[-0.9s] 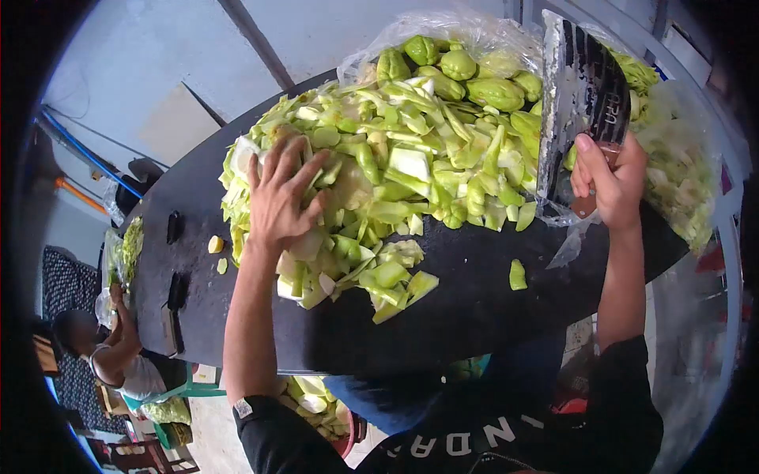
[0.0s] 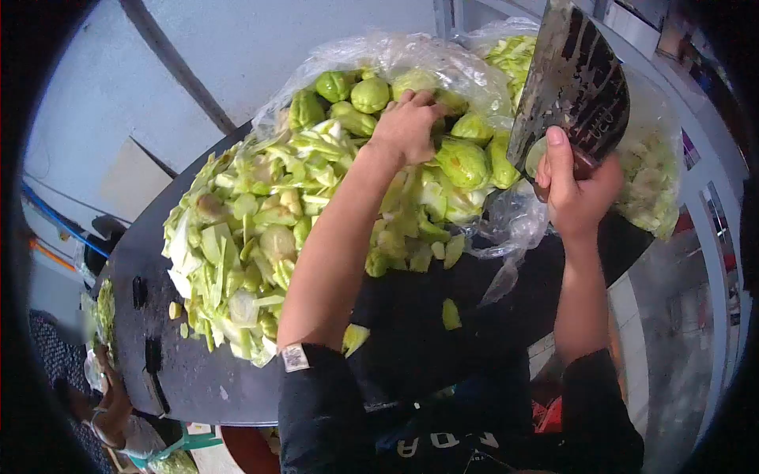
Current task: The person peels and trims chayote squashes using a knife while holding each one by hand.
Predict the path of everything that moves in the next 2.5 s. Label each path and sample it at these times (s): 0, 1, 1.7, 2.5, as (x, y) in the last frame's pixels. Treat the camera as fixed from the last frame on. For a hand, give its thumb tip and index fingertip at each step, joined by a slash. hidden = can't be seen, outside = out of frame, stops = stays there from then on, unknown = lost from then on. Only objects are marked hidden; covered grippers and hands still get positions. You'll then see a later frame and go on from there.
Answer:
broad dark-bladed knife: (569, 89) (337, 299) (324, 177) (292, 305)
whole green chayote: (463, 162) (316, 226) (249, 260) (284, 237)
left hand: (432, 143)/(444, 111) (327, 260)/(292, 211) (259, 284)/(246, 242) (266, 263)/(293, 245)
right hand: (552, 130)/(556, 143) (398, 288)/(362, 284) (367, 198)/(354, 178) (348, 298)/(304, 293)

